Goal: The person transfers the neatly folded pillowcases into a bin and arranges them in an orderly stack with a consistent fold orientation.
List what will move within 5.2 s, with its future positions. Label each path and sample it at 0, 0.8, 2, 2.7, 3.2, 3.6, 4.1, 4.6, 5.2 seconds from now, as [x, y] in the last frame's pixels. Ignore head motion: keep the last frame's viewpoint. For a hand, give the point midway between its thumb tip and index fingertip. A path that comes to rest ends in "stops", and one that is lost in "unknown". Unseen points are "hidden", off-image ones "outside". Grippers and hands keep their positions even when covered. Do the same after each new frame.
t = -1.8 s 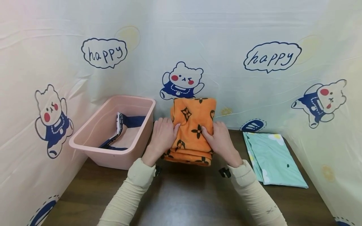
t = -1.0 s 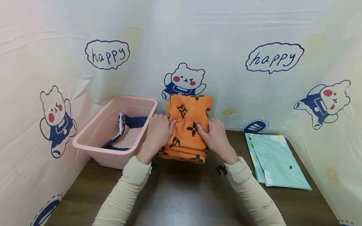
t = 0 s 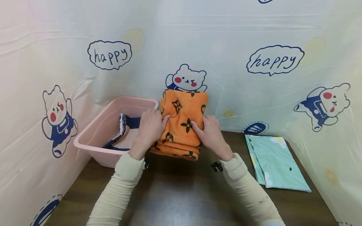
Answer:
folded orange patterned pillowcase: [180, 124] [172, 121] [160, 116] [150, 110] [143, 111] [137, 112] [131, 112] [129, 111] [122, 113]
left hand: [159, 119] [151, 114] [138, 106] [128, 99] [122, 99] [118, 101] [113, 100] [111, 100] [103, 102]
right hand: [191, 127] [183, 125] [171, 115] [163, 110] [155, 112] [150, 113] [145, 113] [143, 113] [136, 115]

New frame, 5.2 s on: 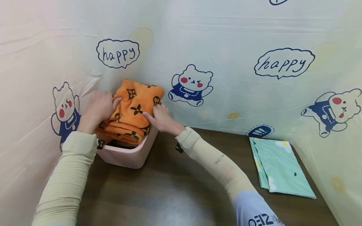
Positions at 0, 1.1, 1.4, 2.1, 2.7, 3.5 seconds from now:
folded orange patterned pillowcase: [130, 112] [125, 118] [126, 119] [137, 129] stops
left hand: [110, 100] [106, 106] [106, 108] [116, 112] [143, 122] [189, 157]
right hand: [142, 114] [139, 122] [139, 122] [148, 119] [168, 133] [201, 149]

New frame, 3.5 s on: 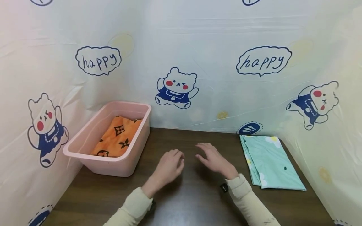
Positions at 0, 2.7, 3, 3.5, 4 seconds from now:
folded mint green floral pillowcase: [270, 163] [265, 168] [264, 169] stops
left hand: [178, 160] [242, 177] [244, 172] [240, 175] [237, 169]

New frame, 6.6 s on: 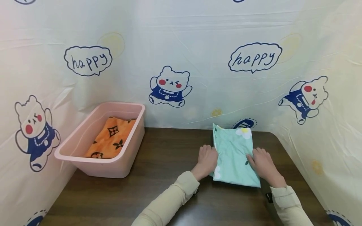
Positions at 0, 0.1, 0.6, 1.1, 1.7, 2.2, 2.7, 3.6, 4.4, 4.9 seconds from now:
folded mint green floral pillowcase: [235, 155] [234, 155] [228, 154] [220, 153] [214, 153] [209, 152] [204, 151] [196, 151] [190, 145] [185, 143]
left hand: [208, 157] [207, 156] [202, 154] [196, 153] [190, 152] [185, 151] [181, 151] [174, 147] [168, 141] [162, 138]
right hand: [246, 158] [245, 158] [239, 155] [231, 154] [223, 154] [219, 153] [215, 152] [205, 151] [200, 145] [197, 143]

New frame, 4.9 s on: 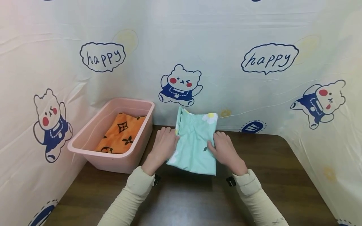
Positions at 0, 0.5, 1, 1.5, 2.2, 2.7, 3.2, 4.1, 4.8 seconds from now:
folded mint green floral pillowcase: [194, 142] [192, 140] [188, 137] [183, 136] [175, 133] [171, 129] [168, 127] [160, 125] [150, 125]
left hand: [171, 137] [168, 134] [163, 132] [158, 130] [151, 127] [146, 123] [141, 120] [131, 121] [121, 120]
right hand: [206, 143] [204, 141] [200, 139] [195, 137] [188, 133] [184, 130] [181, 128] [173, 126] [164, 125]

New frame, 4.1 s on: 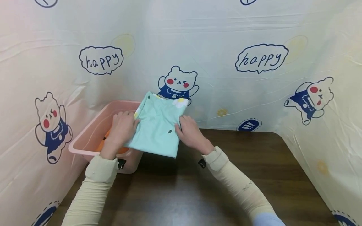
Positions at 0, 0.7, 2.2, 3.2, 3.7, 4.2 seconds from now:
folded mint green floral pillowcase: [158, 125] [149, 125] [129, 121] [118, 123] [114, 124] [115, 125]
left hand: [130, 121] [120, 121] [101, 113] [89, 116] [85, 116] [87, 118]
right hand: [171, 125] [163, 125] [144, 121] [132, 122] [130, 123] [130, 124]

